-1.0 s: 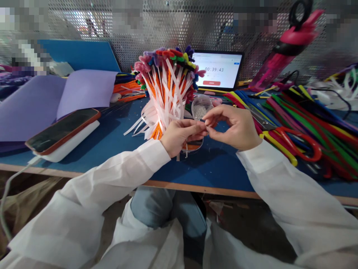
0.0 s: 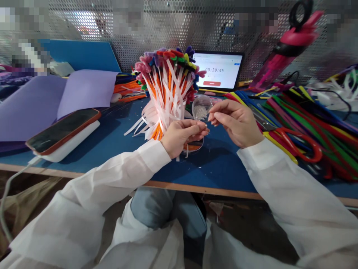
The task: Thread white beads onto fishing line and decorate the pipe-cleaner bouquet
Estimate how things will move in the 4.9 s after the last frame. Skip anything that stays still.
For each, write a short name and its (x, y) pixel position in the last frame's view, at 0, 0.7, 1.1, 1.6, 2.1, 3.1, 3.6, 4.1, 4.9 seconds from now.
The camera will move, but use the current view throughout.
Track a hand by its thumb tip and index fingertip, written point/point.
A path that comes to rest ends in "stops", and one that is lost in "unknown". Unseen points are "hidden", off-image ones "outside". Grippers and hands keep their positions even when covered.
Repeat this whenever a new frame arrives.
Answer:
left hand: (205, 125)/(205, 126) (204, 124)/(204, 126) (205, 125)/(204, 127) (204, 125)/(204, 126) (206, 124)/(205, 127) (203, 124)/(203, 127) (202, 124)/(202, 127) (203, 124)/(202, 128) (196, 121)/(200, 127)
right hand: (213, 115)/(210, 112) (210, 121)/(207, 125) (211, 119)/(211, 124) (212, 115)/(215, 118) (269, 78)/(258, 74) (207, 126)/(204, 127) unknown

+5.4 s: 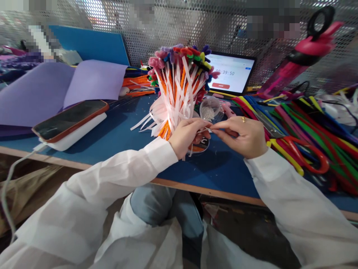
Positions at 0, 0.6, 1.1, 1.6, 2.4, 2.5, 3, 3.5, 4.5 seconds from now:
thin white beaded strand: (207, 140) (206, 143) (206, 143) (207, 144) (208, 141) (208, 141) (209, 140) (210, 140) (216, 131)
left hand: (207, 121)/(212, 128) (207, 122)/(212, 131) (207, 122)/(212, 133) (208, 127)/(213, 133) (208, 131)/(212, 135) (208, 131)/(212, 135) (209, 126)/(214, 134) (209, 131)/(213, 134) (217, 132)/(220, 135)
right hand: (212, 130)/(211, 130) (211, 132)/(209, 131) (211, 133)/(208, 127) (214, 131)/(213, 130) (214, 129)/(215, 130) (215, 128)/(215, 129) (216, 127)/(215, 129) (216, 127)/(216, 128) (222, 125)/(218, 126)

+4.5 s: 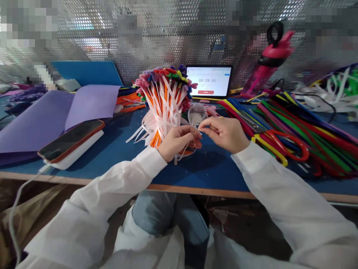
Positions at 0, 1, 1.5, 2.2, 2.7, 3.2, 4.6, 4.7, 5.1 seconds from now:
thin white beaded strand: (197, 134) (195, 137) (194, 138) (193, 144) (191, 147) (190, 146) (197, 133) (198, 133) (200, 128)
left hand: (198, 135)/(200, 138) (197, 136)/(200, 137) (196, 135)/(199, 138) (198, 131)/(200, 133) (199, 134)/(198, 137) (197, 133)/(197, 136) (202, 137)/(200, 132) (201, 140)/(200, 128) (209, 141)/(203, 138)
right hand: (201, 129)/(199, 130) (202, 127)/(201, 128) (203, 128)/(201, 129) (201, 129)/(201, 130) (201, 128)/(201, 130) (203, 126)/(203, 127) (200, 125)/(210, 129) stops

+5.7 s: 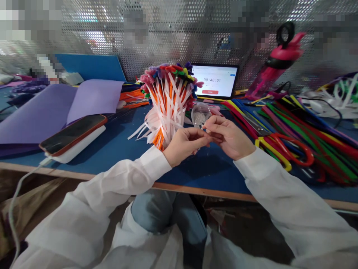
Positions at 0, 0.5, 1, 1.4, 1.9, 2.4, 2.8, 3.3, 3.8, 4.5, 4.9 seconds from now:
thin white beaded strand: (204, 129) (202, 128) (202, 128) (201, 128) (201, 136) (202, 136) (202, 136) (202, 136) (202, 136) (202, 135) (203, 129)
left hand: (218, 138)/(209, 142) (218, 139)/(213, 136) (212, 131)/(205, 139) (218, 139)/(211, 143) (199, 126)/(197, 130) (197, 124)/(196, 126) (195, 127)/(199, 127) (196, 129)/(200, 126) (196, 127)/(199, 125) (197, 131)/(202, 129) (199, 139)/(203, 141)

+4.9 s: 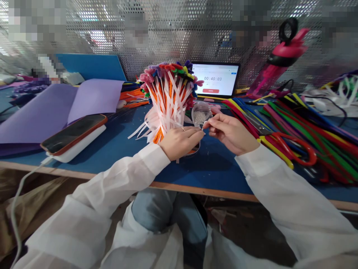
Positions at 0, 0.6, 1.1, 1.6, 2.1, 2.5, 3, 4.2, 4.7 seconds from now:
left hand: (199, 138)/(203, 140) (198, 117)/(195, 117) (198, 123)/(190, 113) (201, 123)/(197, 123) (201, 115)/(196, 123) (203, 116)/(197, 126) (200, 117)/(195, 124) (201, 119)/(196, 127) (201, 121)/(195, 129)
right hand: (205, 120)/(212, 125) (204, 122)/(211, 125) (207, 117)/(213, 120) (205, 121)/(210, 125) (205, 119)/(210, 123) (205, 122)/(208, 125) (202, 123)/(207, 126) (202, 126)/(205, 128) (208, 123)/(203, 120)

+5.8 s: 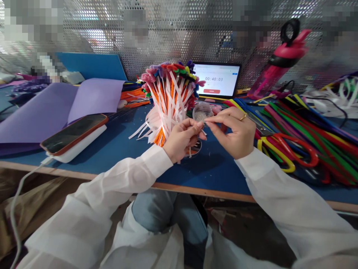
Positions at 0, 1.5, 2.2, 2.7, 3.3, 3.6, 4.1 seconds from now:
thin white beaded strand: (202, 132) (203, 131) (203, 130) (201, 140) (201, 140) (201, 140) (203, 131)
left hand: (202, 122)/(197, 129) (205, 117)/(198, 126) (205, 116)/(197, 126) (201, 119)/(200, 128) (204, 119)/(199, 127) (204, 119)/(199, 127) (204, 114)/(195, 124)
right hand: (208, 123)/(204, 123) (205, 126)/(210, 128) (206, 125)/(197, 120) (206, 125)/(199, 115) (208, 124)/(199, 115) (208, 124)/(200, 116) (211, 124)/(210, 127)

